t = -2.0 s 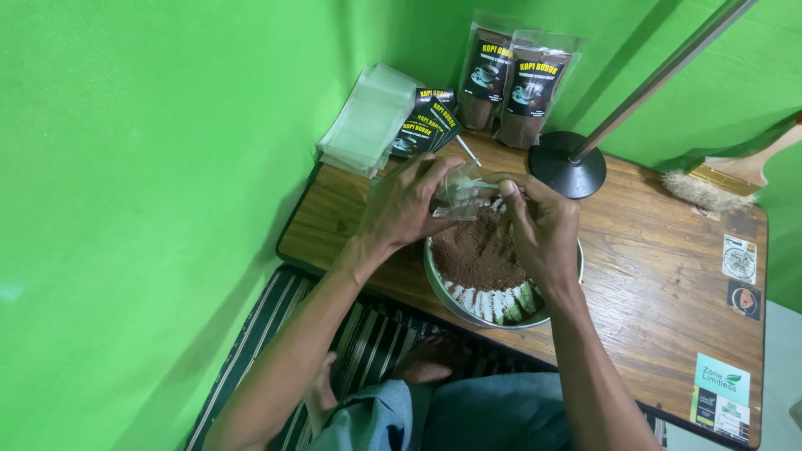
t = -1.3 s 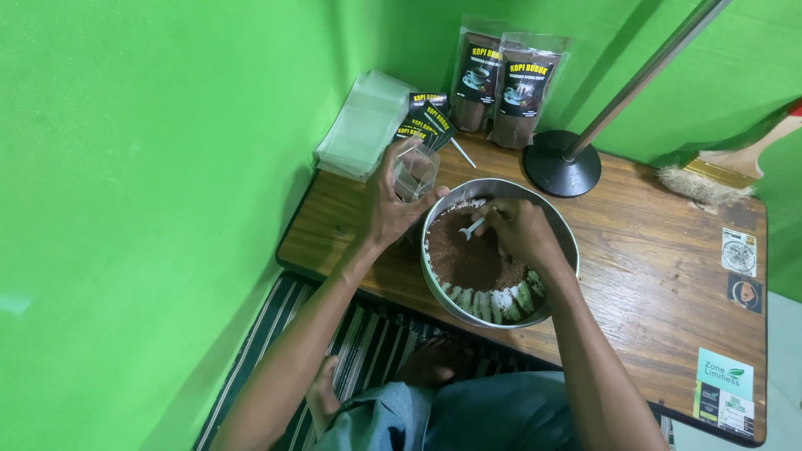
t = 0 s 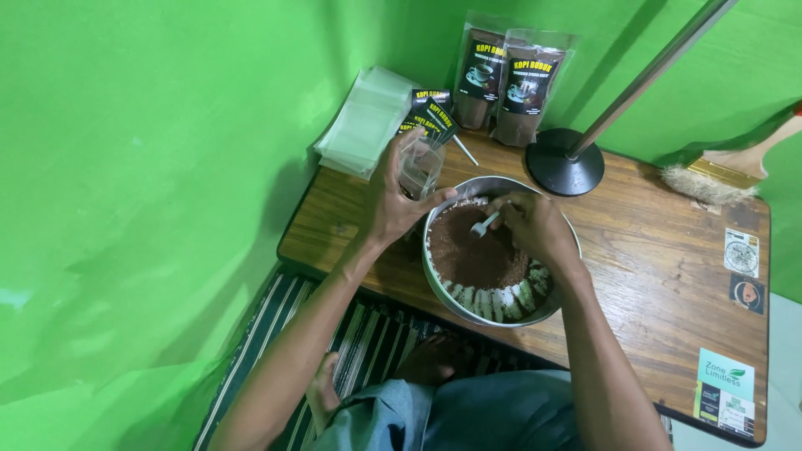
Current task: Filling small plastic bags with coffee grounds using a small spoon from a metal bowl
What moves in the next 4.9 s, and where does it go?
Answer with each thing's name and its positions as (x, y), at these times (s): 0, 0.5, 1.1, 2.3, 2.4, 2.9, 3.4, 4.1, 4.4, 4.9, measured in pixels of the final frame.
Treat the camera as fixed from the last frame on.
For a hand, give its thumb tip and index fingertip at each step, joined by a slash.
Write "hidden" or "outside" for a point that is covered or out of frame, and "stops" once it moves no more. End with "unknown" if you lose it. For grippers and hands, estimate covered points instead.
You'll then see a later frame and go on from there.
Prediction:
small clear plastic bag: (419, 173) (434, 182) (417, 176) (423, 177) (411, 173) (420, 170) (448, 195) (417, 174) (424, 177) (445, 199)
small pale plastic spoon: (489, 220) (513, 181) (493, 237) (531, 175) (513, 189) (481, 226) (511, 180) (492, 216) (481, 230) (480, 189)
left hand: (457, 189)/(422, 128) (449, 197)/(441, 146) (451, 199)/(424, 135) (450, 188)/(438, 137) (446, 189)/(424, 130) (454, 186)/(427, 137) (445, 209)/(454, 163) (453, 185)/(419, 127) (454, 191)/(433, 143) (449, 194)/(462, 165)
right hand: (504, 210)/(493, 210) (547, 169)/(524, 173) (501, 221)/(498, 238) (566, 160)/(541, 166) (535, 175)/(522, 182) (491, 215)/(481, 228) (546, 172)/(523, 175) (508, 205)/(495, 209) (492, 217)/(485, 227) (507, 183)/(489, 184)

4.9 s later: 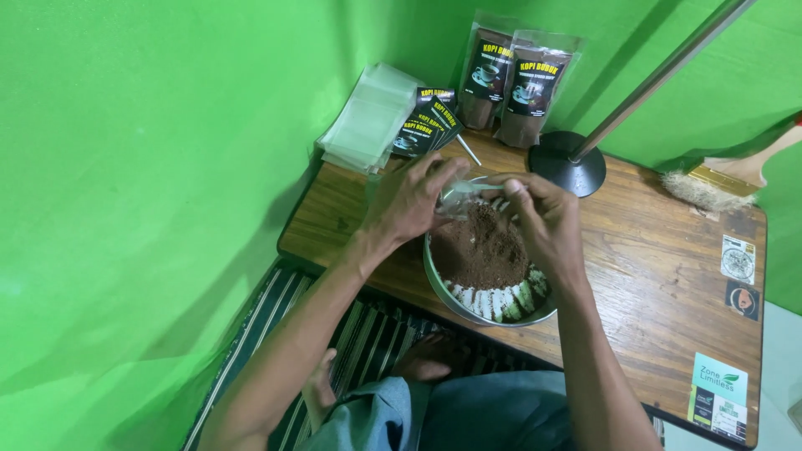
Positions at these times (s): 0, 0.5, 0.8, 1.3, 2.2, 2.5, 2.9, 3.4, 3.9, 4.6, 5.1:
small clear plastic bag: (447, 197) (428, 171) (427, 171) (454, 199) (425, 171) (439, 185) (429, 174) (428, 173) (452, 194) (422, 168) (431, 184)
small pale plastic spoon: (484, 187) (479, 224) (481, 224) (492, 189) (481, 235) (523, 188) (530, 185) (503, 217) (514, 179) (493, 211) (520, 185)
left hand: (451, 192)/(465, 163) (459, 189)/(442, 143) (462, 185)/(441, 138) (459, 200)/(468, 164) (455, 182)/(431, 142) (457, 199)/(445, 152) (458, 190)/(440, 142) (465, 193)/(437, 133) (464, 208)/(462, 158) (454, 181)/(428, 132) (452, 195)/(438, 148)
right hand: (511, 181)/(493, 182) (492, 218)/(481, 218) (492, 211)/(483, 219) (518, 181)/(501, 185) (488, 223)/(483, 228) (552, 168)/(530, 180) (556, 164)/(534, 175) (513, 202)/(509, 213) (549, 164)/(525, 169) (507, 197)/(495, 204) (550, 172)/(527, 177)

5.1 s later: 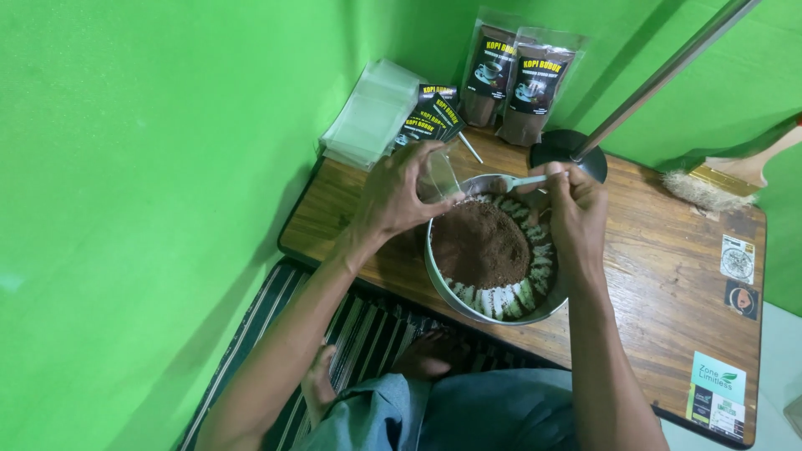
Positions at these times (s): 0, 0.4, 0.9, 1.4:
small clear plastic bag: (435, 179) (439, 173) (431, 170) (451, 188)
small pale plastic spoon: (525, 180) (536, 179) (510, 219) (535, 181)
left hand: (456, 190)/(442, 142) (455, 188)/(448, 142) (466, 190)/(441, 124) (462, 203)/(468, 150)
right hand: (556, 168)/(532, 173) (571, 160)/(545, 167) (528, 194)/(516, 209) (572, 164)/(547, 173)

